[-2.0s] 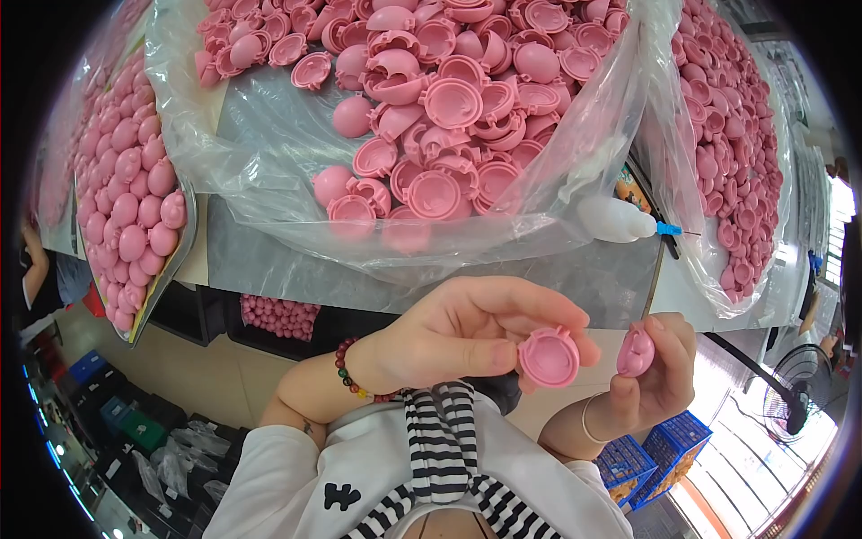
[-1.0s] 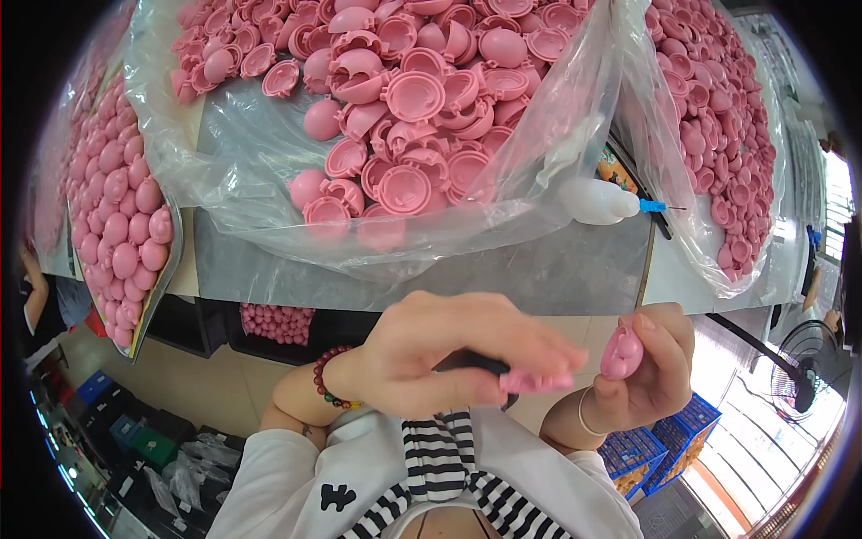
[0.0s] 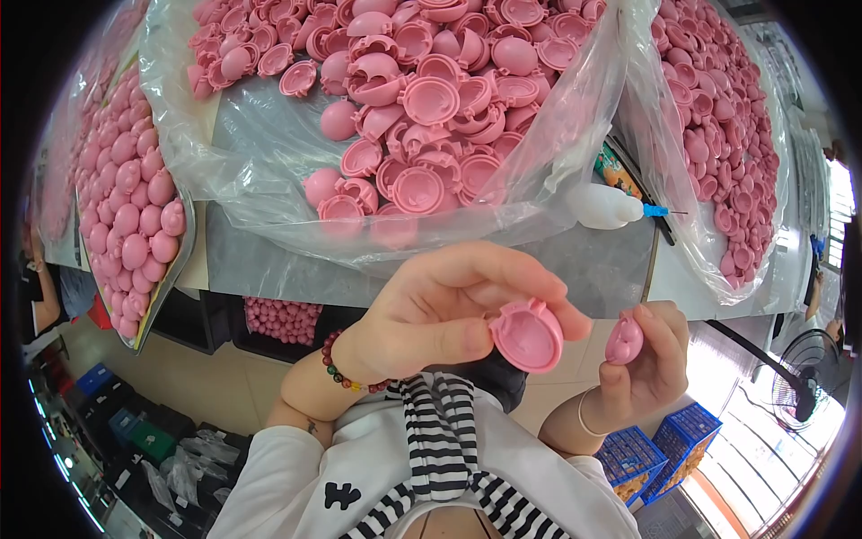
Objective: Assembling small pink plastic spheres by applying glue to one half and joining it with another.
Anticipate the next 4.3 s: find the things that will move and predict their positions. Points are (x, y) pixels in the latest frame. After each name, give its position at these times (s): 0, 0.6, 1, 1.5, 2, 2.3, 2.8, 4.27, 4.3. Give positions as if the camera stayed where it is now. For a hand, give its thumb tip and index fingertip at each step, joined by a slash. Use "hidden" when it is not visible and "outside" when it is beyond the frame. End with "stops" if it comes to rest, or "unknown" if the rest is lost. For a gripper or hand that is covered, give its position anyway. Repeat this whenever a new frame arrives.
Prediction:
pink plastic half shell with rim: (527, 337) (530, 282) (555, 333) (552, 338) (536, 329) (535, 341) (493, 324) hidden hidden
pink plastic domed half shell: (624, 341) (622, 343) (593, 355) (566, 340) (548, 334) (546, 344) (501, 316) hidden hidden
glue bottle with blue nozzle: (605, 208) (605, 208) (605, 208) (605, 208) (605, 208) (605, 208) (605, 208) (623, 251) (624, 250)
left hand: (500, 337)/(534, 274) (489, 290)/(538, 223) (532, 372)/(553, 294) (536, 370)/(554, 307) (538, 370)/(552, 298) (540, 366)/(556, 311) (437, 320)/(518, 313) (303, 120)/(299, 73) (300, 114)/(302, 70)
right hand: (596, 355)/(636, 312) (595, 361)/(636, 313) (556, 364)/(609, 327) (540, 353)/(579, 315) (527, 339)/(563, 345) (525, 345)/(560, 352) (642, 283)/(686, 254) (606, 256)/(619, 232) (606, 257)/(619, 232)

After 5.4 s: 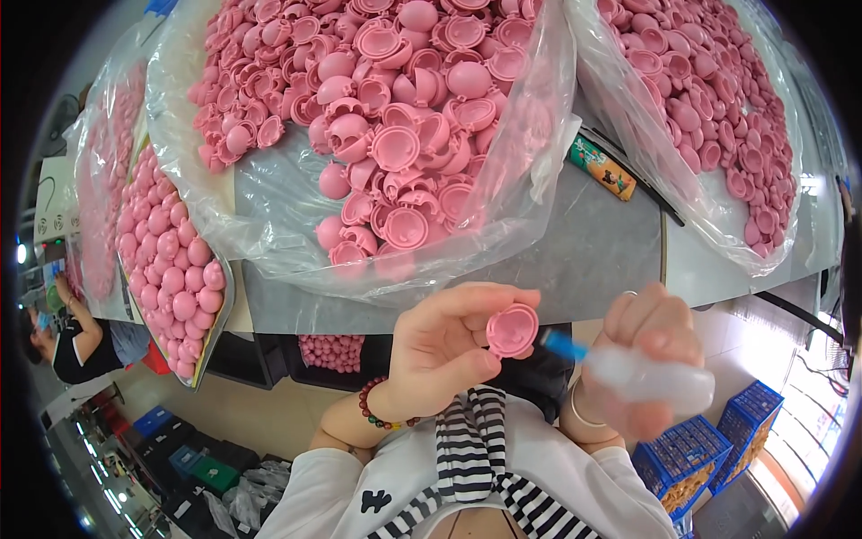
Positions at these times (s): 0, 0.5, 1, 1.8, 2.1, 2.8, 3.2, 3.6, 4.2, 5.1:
glue bottle with blue nozzle: (644, 379) (606, 409) (620, 405) (586, 204) (575, 202) stops
pink plastic half shell with rim: (512, 330) (503, 328) (505, 331) (475, 357) (476, 359) (508, 351) (475, 335) (476, 330) (518, 337) (481, 348)
pink plastic domed half shell: hidden hidden hidden hidden hidden (728, 203) (618, 242) (612, 248) (537, 335) (498, 347)
left hand: (492, 367)/(500, 289) (487, 367)/(497, 288) (488, 371)/(497, 292) (455, 370)/(485, 308) (437, 352)/(499, 286) (474, 385)/(510, 300) (474, 382)/(483, 289) (443, 346)/(496, 280) (514, 358)/(517, 304) (498, 403)/(507, 317)
right hand: (642, 453)/(637, 330) (601, 494)/(586, 358) (608, 490)/(601, 345) (583, 227)/(618, 180) (720, 185)/(750, 154) (709, 210)/(719, 183) (622, 262)/(629, 228) (620, 267)/(624, 236) (526, 342)/(541, 326) (528, 358)/(537, 360)

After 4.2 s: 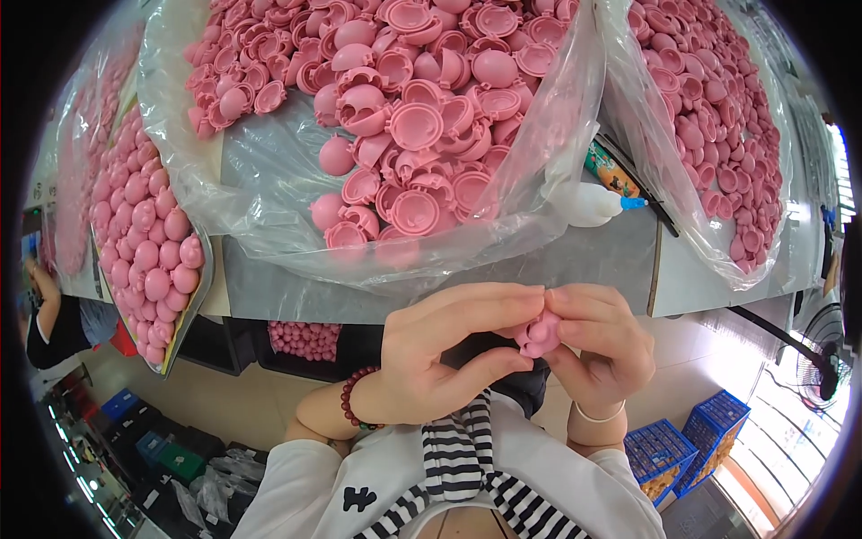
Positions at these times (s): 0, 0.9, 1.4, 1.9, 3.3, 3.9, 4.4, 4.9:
glue bottle with blue nozzle: (587, 203) (587, 203) (587, 203) (601, 221) (592, 242) (658, 301) (622, 428) (630, 426)
pink plastic half shell with rim: (531, 334) (499, 345) (475, 361) (233, 270) hidden hidden hidden hidden
pink plastic domed half shell: (544, 333) (510, 344) (482, 355) (236, 265) hidden hidden hidden hidden
pink plastic half shell with rim: (327, 212) (327, 212) (327, 212) (327, 212) (314, 224) (256, 265) (506, 332) (514, 335)
left hand: (518, 355)/(529, 300) (508, 402)/(519, 313) (447, 389)/(503, 332) (230, 287)/(217, 255) (316, 247)/(309, 211) (261, 294)/(263, 242) (480, 371)/(496, 285) (493, 373)/(494, 286)
right hand: (529, 340)/(552, 325) (531, 356)/(547, 358) (620, 281)/(647, 246) (589, 234)/(604, 214) (574, 253)/(598, 233) (656, 328)/(649, 259) (596, 516)/(608, 378) (608, 511)/(611, 373)

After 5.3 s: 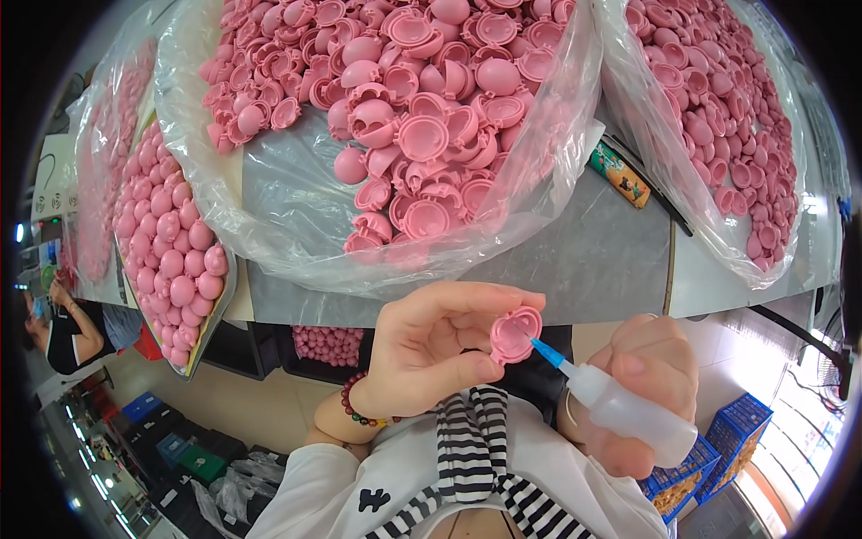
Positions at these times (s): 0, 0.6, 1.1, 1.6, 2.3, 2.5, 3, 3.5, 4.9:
glue bottle with blue nozzle: (633, 414) (660, 362) (596, 202) stops
pink plastic half shell with rim: (515, 336) (507, 322) (486, 364) (483, 362) (502, 338) (519, 339) (522, 334) (542, 341) (479, 353)
pink plastic domed half shell: hidden hidden hidden (736, 207) (632, 258) (627, 263) (632, 273) (558, 340) (490, 347)
left hand: (491, 371)/(508, 297) (496, 350)/(505, 309) (464, 364)/(508, 312) (468, 358)/(498, 303) (472, 347)/(530, 271) (501, 368)/(537, 282) (518, 384)/(521, 300) (530, 366)/(543, 309) (446, 368)/(519, 324)
right hand: (587, 496)/(611, 360) (649, 418)/(675, 298) (666, 226)/(704, 200) (729, 212)/(736, 199) (640, 270)/(650, 245) (636, 283)/(635, 250) (629, 296)/(644, 261) (541, 347)/(566, 314) (581, 227)/(627, 177)

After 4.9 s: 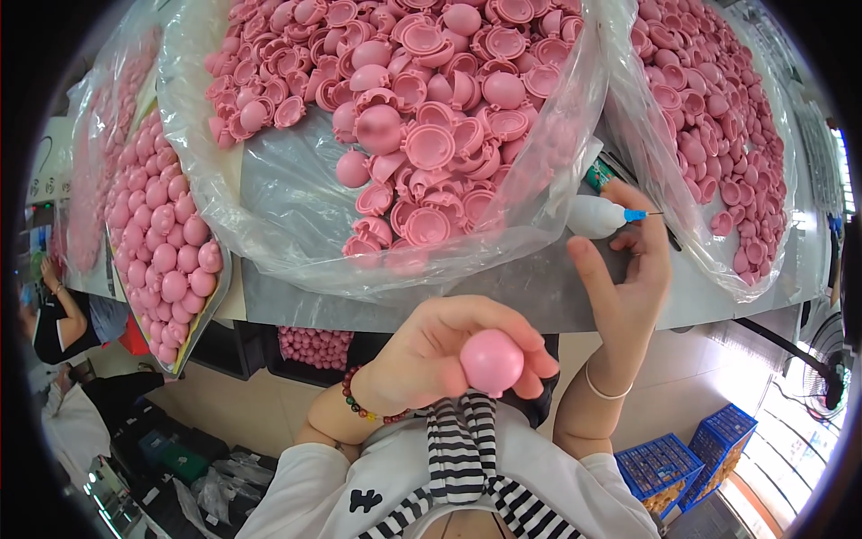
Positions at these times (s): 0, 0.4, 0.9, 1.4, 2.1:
glue bottle with blue nozzle: (594, 216) (608, 232) (597, 231) (591, 242) (543, 378)
pink plastic half shell with rim: (490, 361) (379, 375) hidden hidden hidden
pink plastic domed half shell: (497, 356) (384, 370) hidden hidden hidden
left hand: (459, 375)/(522, 334) (346, 375)/(347, 332) (253, 207)/(242, 156) (325, 165)/(316, 126) (423, 366)/(412, 289)
right hand: (581, 242)/(627, 196) (600, 247)/(613, 223) (591, 246)/(608, 225) (586, 258)/(604, 234) (549, 421)/(546, 356)

